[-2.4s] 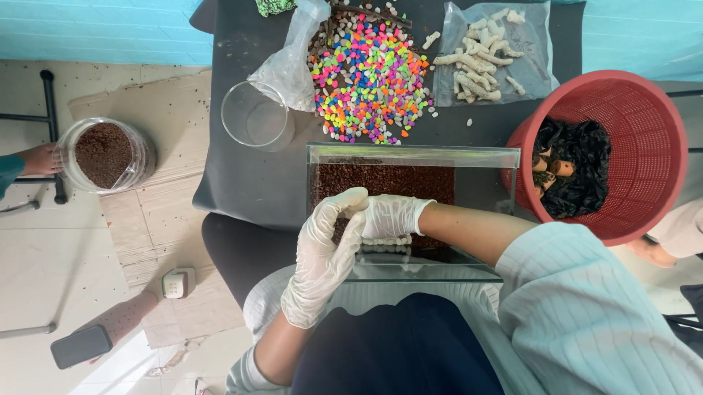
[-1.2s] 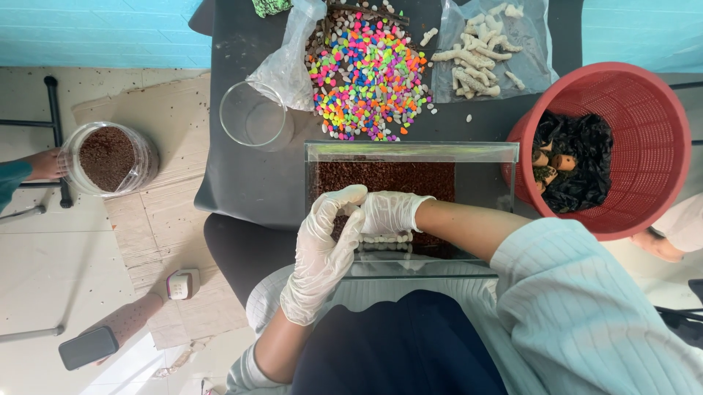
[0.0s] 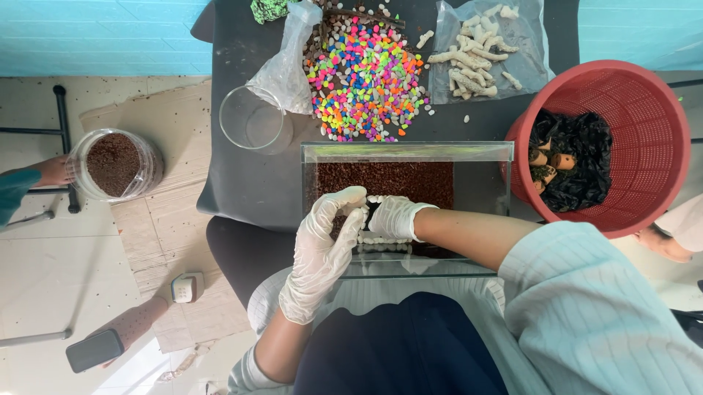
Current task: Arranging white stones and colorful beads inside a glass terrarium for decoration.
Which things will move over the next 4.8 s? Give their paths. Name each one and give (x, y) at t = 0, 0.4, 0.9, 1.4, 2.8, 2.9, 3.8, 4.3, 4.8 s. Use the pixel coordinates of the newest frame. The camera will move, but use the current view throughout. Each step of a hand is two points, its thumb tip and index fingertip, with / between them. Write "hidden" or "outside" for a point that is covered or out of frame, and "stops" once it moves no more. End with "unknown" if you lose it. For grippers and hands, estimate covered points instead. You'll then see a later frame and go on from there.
right hand: (401, 227)/(411, 235) (398, 229)/(409, 236) (397, 227)/(408, 235) (396, 227)/(408, 234) (393, 226)/(406, 233) (393, 227)/(407, 234) (398, 232)/(413, 239) (376, 210)/(391, 218) (376, 209)/(392, 218)

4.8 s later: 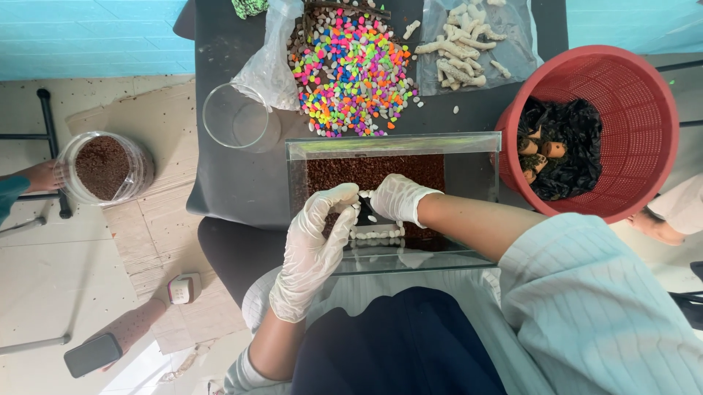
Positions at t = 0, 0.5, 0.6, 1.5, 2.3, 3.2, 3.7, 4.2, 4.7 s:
left hand: (351, 213)/(354, 188) (353, 211)/(354, 185) (352, 212)/(355, 185) (353, 212)/(354, 186) (354, 213)/(356, 190) (356, 215)/(358, 191) (347, 212)/(350, 188) (341, 198)/(349, 172) (321, 143)/(328, 120)
right hand: (368, 202)/(384, 210) (365, 210)/(379, 210) (363, 210)/(377, 209) (379, 220)/(387, 217) (372, 213)/(375, 209) (338, 219)/(342, 216) (430, 166)/(427, 126) (417, 140)/(433, 140) (418, 148)/(435, 147)

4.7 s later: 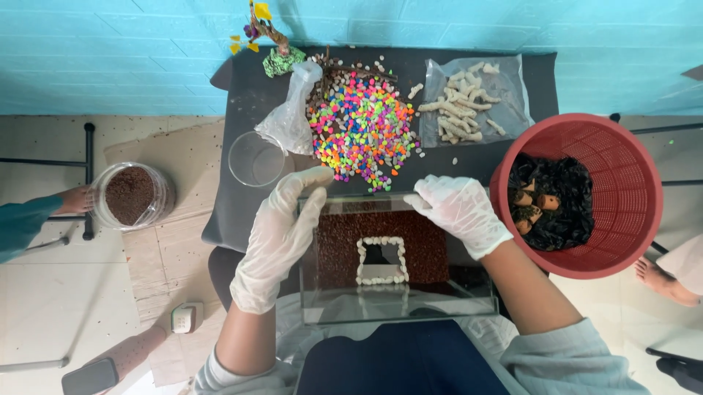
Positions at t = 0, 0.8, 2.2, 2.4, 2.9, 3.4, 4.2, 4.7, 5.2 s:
left hand: (321, 190)/(329, 170) (349, 150)/(352, 149) (386, 122)/(378, 121) (373, 138)/(366, 135) (384, 113)/(380, 117) (366, 116)/(362, 118) (366, 123)/(368, 128) (386, 121)/(383, 120) (370, 123)/(367, 122)

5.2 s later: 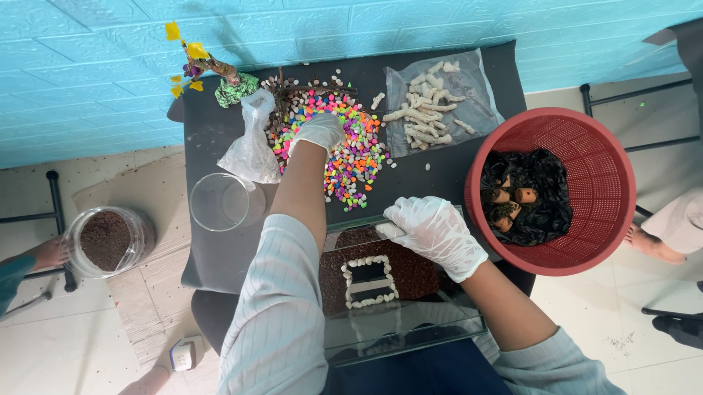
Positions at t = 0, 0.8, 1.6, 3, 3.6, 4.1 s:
left hand: (338, 137)/(335, 135) (353, 135)/(353, 143) (316, 130)/(309, 130) (354, 134)/(343, 132) (354, 134)/(355, 137) (352, 135)/(353, 139)

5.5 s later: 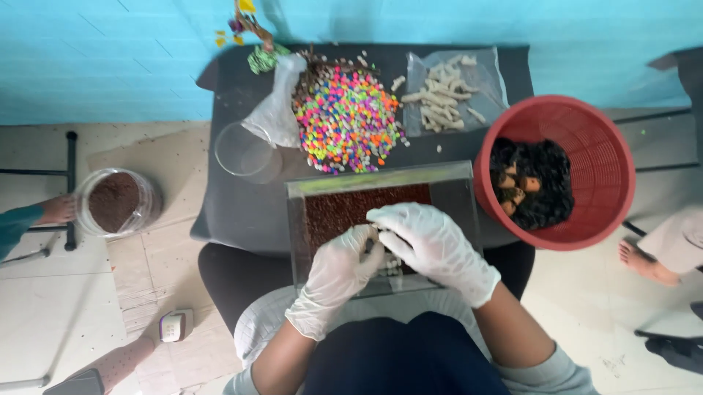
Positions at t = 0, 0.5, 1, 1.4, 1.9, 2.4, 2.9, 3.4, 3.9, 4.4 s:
handful of white pebbles: (370, 241) (374, 239) (367, 234) (362, 230) (354, 216) (359, 216) (363, 219) hidden hidden hidden
left hand: (382, 248)/(379, 245) (378, 247)/(378, 243) (373, 233)/(370, 233) (370, 235)/(371, 233) (359, 219)/(369, 222) (360, 221)/(366, 223) (358, 220)/(364, 215) (352, 221)/(360, 216) (360, 227)/(366, 216) (359, 227)/(366, 216)
right hand: (378, 234)/(371, 215) (389, 238)/(391, 229) outside (396, 223)/(397, 219) (367, 217)/(354, 212) (365, 210)/(367, 214) (375, 214)/(386, 214) (379, 216)/(383, 220) (399, 218)/(403, 221) (404, 234)/(410, 236)

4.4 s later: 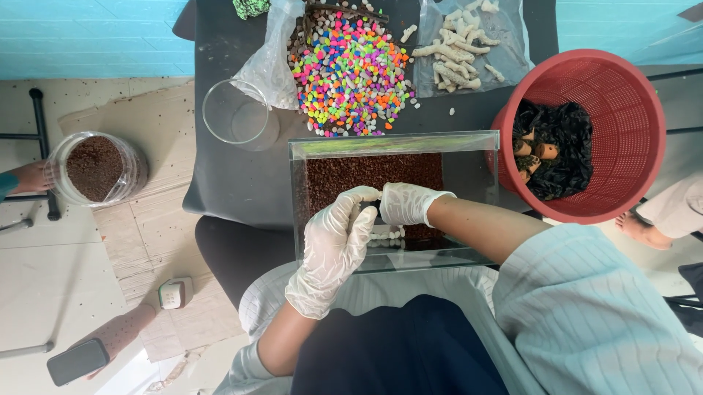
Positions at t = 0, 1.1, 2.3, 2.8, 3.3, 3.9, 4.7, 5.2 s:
left hand: (369, 210)/(376, 197) (364, 213)/(379, 188) (338, 204)/(357, 176) (347, 220)/(363, 179) (352, 220)/(360, 179) (356, 218)/(365, 182) (323, 215)/(345, 169) (331, 234)/(332, 158)
right hand: (407, 205)/(412, 207) (384, 198)/(396, 203) (380, 195)/(384, 195) (358, 193)/(375, 199) (379, 190)/(390, 194) (350, 203)/(360, 205) (347, 208)/(353, 208) (329, 211)/(339, 210)

